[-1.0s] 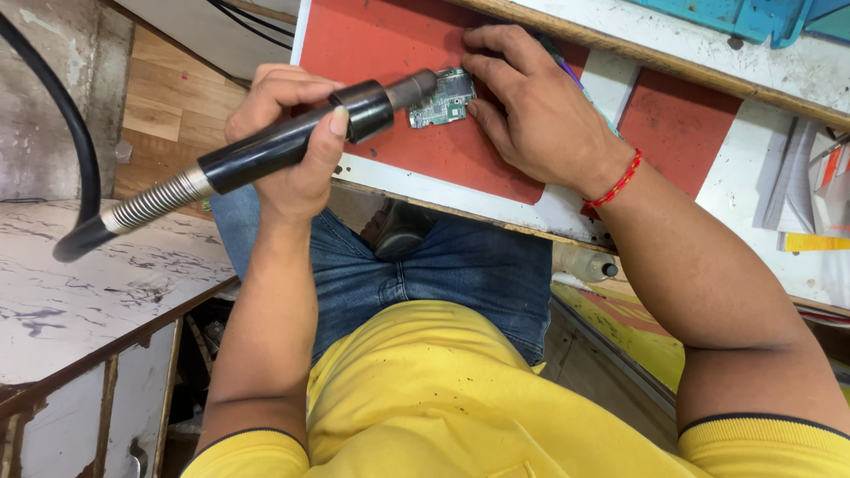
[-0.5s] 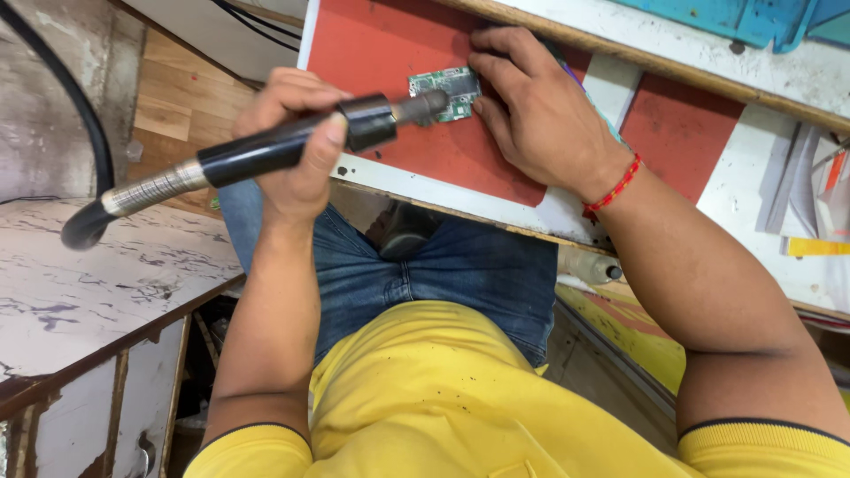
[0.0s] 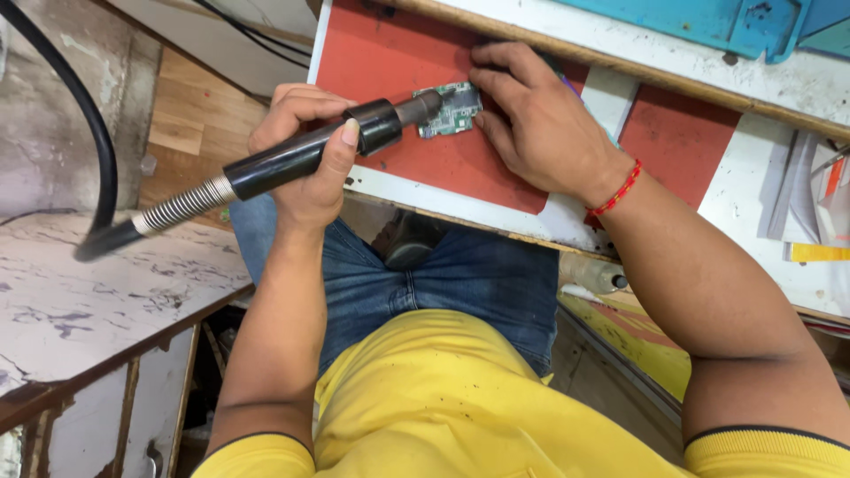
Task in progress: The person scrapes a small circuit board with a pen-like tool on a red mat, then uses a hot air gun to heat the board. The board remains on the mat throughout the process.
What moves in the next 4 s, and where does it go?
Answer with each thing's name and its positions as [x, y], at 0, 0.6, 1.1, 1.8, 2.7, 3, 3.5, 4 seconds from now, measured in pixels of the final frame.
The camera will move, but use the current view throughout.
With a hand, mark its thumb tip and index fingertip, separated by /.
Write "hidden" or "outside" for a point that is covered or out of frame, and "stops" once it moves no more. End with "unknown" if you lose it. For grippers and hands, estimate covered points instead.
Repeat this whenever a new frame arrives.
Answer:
black hot air gun: [303, 155] [309, 172] [305, 165] [299, 173] [295, 165] [293, 163] [309, 171] [290, 160]
left hand: [357, 133]/[346, 120] [360, 138]/[352, 112] [362, 144]/[354, 121] [360, 151]/[353, 133] [359, 135]/[347, 112] [359, 137]/[347, 114] [370, 146]/[356, 121] [353, 128]/[339, 110]

